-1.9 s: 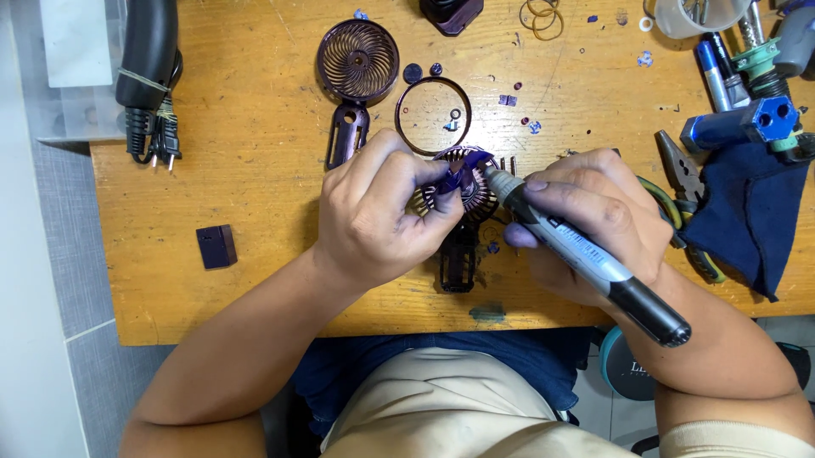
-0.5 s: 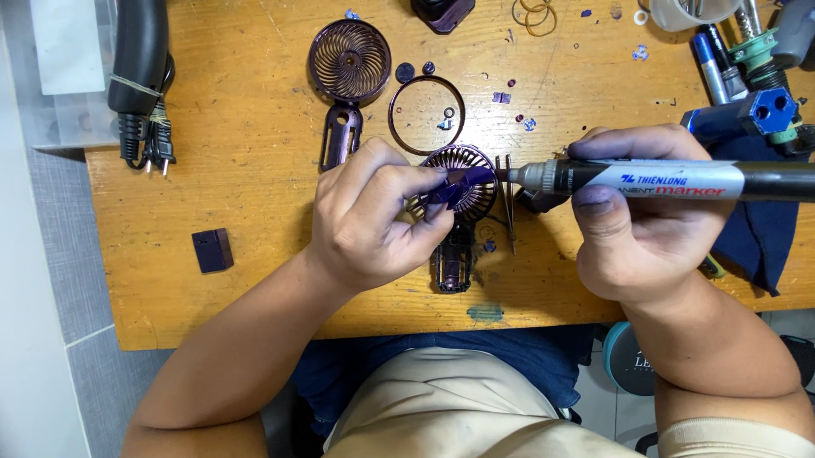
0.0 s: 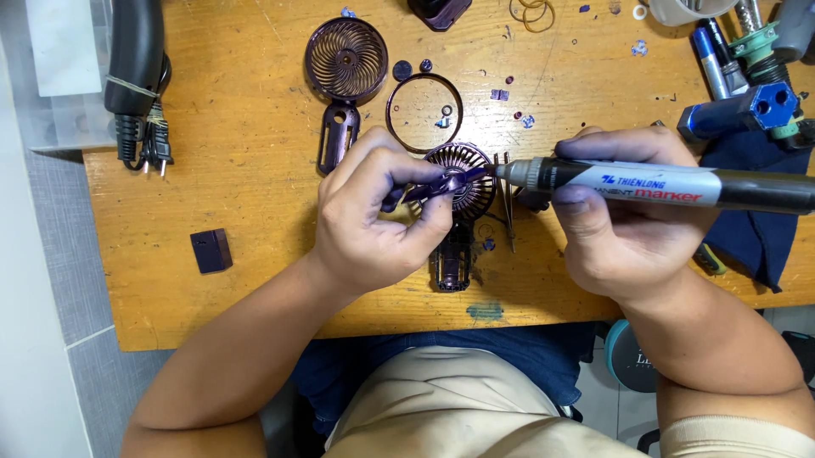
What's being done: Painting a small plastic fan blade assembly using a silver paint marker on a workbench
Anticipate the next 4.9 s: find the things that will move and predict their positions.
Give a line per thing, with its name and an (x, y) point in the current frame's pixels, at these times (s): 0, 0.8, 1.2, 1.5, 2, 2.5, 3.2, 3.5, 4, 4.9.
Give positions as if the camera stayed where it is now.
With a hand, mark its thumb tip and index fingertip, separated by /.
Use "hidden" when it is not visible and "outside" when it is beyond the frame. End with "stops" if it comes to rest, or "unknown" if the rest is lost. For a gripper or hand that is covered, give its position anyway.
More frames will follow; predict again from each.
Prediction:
purple plastic fan blade: (437, 187) (450, 188) (451, 184) (448, 180) (445, 174) (436, 162) (439, 165) (441, 166) stops
silver and black marker pen: (656, 184) (657, 206) (642, 225) (628, 233) (619, 238) (618, 237) (580, 237) (600, 234) (585, 237) (569, 244)
left hand: (443, 185)/(433, 174) (450, 193)/(460, 185) (450, 193)/(462, 176) (448, 188)/(459, 172) (444, 182)/(451, 167) (437, 167)/(439, 159) (443, 165)/(447, 159) (442, 168)/(447, 155) (441, 167)/(444, 156) (443, 171)/(422, 181)
right hand: (568, 190)/(581, 149) (584, 219)/(602, 159) (558, 222)/(581, 170) (539, 227)/(571, 179) (530, 234)/(566, 179) (536, 217)/(570, 177) (502, 214)/(518, 182) (515, 200)/(541, 172) (503, 200)/(532, 172) (490, 224)/(506, 187)

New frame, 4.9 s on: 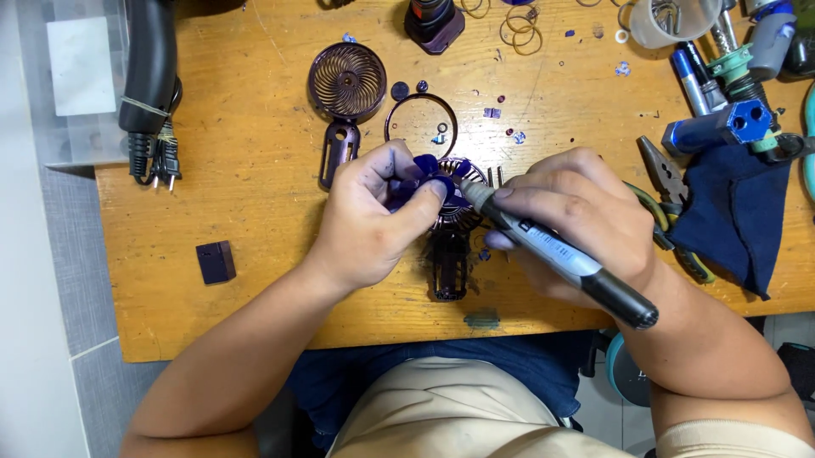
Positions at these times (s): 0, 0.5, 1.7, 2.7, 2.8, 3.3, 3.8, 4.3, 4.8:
silver and black marker pen: (558, 252) (556, 250) (652, 207) (639, 183) (638, 176) (633, 187) (552, 211) (557, 196) (627, 219)
left hand: (439, 184)/(419, 195) (440, 186)/(418, 196) (449, 197)/(423, 198) (446, 200)/(428, 201) (447, 199)/(430, 200) (444, 189)/(416, 197) (442, 188)/(428, 194) (453, 198)/(444, 200) (449, 191)/(433, 200)
right hand: (484, 234)/(498, 199) (487, 230)/(503, 194) (574, 210)/(574, 153) (546, 193)/(553, 153) (547, 184)/(550, 154) (530, 187)/(551, 161) (489, 215)/(525, 159) (498, 189)/(534, 144) (555, 210)/(554, 158)

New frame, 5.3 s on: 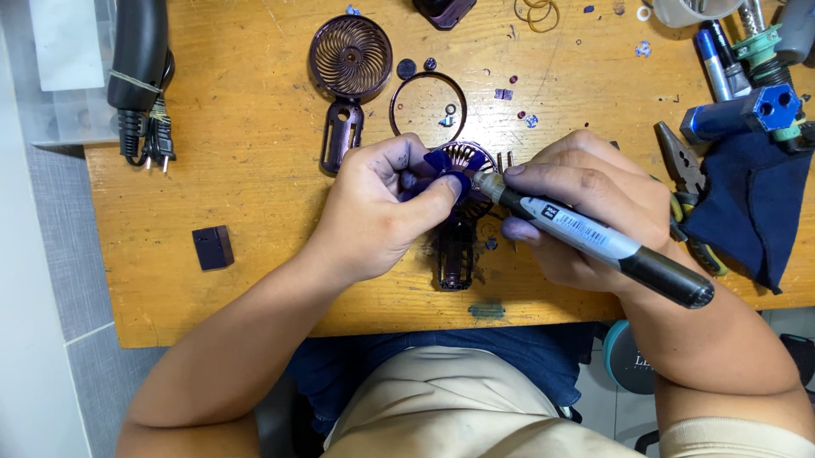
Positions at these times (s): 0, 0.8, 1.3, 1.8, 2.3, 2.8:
silver and black marker pen: (591, 237) (605, 232) (618, 236) (600, 252) (605, 250) (623, 261)
left hand: (457, 180)/(443, 189) (454, 179)/(428, 191) (456, 186)/(456, 177) (456, 187)/(458, 176) (456, 183)/(460, 177) (453, 195)/(466, 186)
right hand: (500, 224)/(510, 175) (515, 205)/(536, 161) (520, 210)/(544, 160) (507, 232)/(524, 179) (508, 230)/(525, 181) (519, 239)/(535, 188)

